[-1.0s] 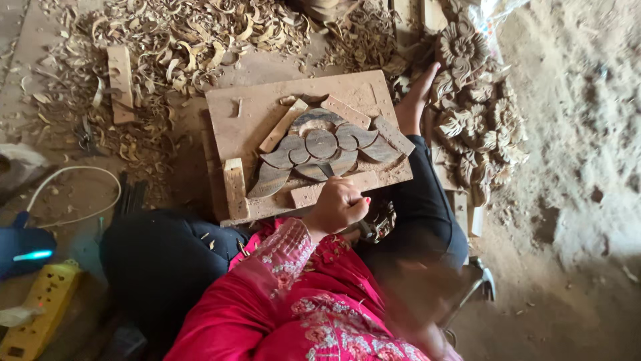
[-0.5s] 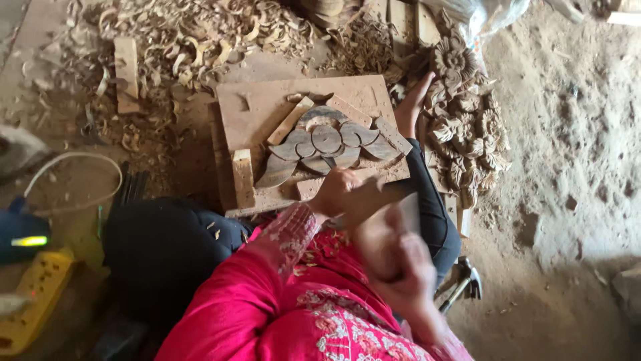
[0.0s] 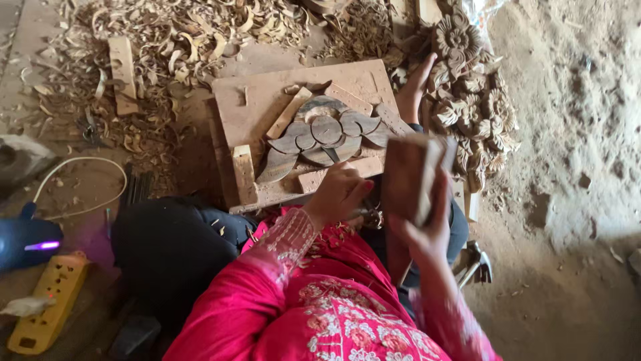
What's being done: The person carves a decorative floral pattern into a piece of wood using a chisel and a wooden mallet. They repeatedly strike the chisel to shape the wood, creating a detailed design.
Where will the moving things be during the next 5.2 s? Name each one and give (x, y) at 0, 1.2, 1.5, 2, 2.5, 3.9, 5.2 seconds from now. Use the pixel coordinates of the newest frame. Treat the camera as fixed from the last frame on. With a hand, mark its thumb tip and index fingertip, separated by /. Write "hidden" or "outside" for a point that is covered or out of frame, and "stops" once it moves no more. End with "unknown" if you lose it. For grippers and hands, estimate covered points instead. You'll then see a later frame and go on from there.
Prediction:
wooden block mallet: (413, 186) (406, 216) (318, 233) (311, 298) (325, 227) (393, 165) (401, 161)
metal chisel: (338, 168) (328, 180) (323, 186) (316, 195) hidden (338, 125) (294, 157)
left hand: (368, 180)/(351, 191) (343, 197)/(324, 203) (335, 187)/(325, 191) (329, 195)/(314, 198) (324, 190)/(316, 195) (342, 139)/(337, 134) (316, 156)/(316, 152)
right hand: (396, 219)/(446, 173) (397, 269)/(446, 218) (354, 292)/(352, 249) (338, 299)/(325, 260) (345, 283)/(354, 218) (386, 203)/(416, 155) (394, 200)/(428, 155)

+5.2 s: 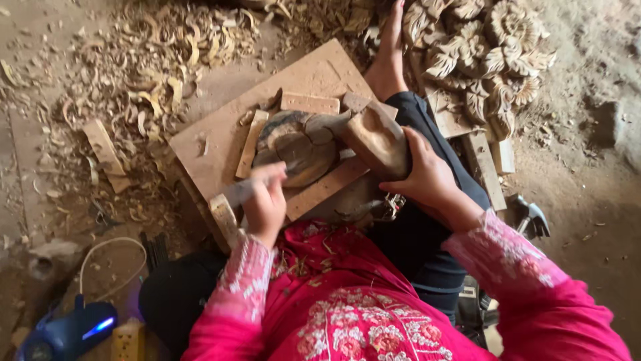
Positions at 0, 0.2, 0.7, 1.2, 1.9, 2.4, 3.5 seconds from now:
wooden block mallet: (377, 140) (376, 138) (408, 102) (450, 35) (361, 124) (384, 100) (348, 97)
metal chisel: (255, 183) (265, 141) (308, 148) (296, 141) (286, 190) (280, 138) (289, 128)
left hand: (278, 173)/(276, 170) (290, 147)/(281, 143) (314, 155)/(305, 152) (309, 150)/(303, 152) (301, 185)/(304, 181) (297, 141)/(290, 138) (299, 129)/(304, 133)
right hand: (382, 185)/(406, 122) (385, 187)/(405, 125) (400, 165)/(438, 95) (476, 18)/(426, 17) (375, 169)/(385, 105) (391, 156)/(420, 79) (362, 148)/(375, 75)

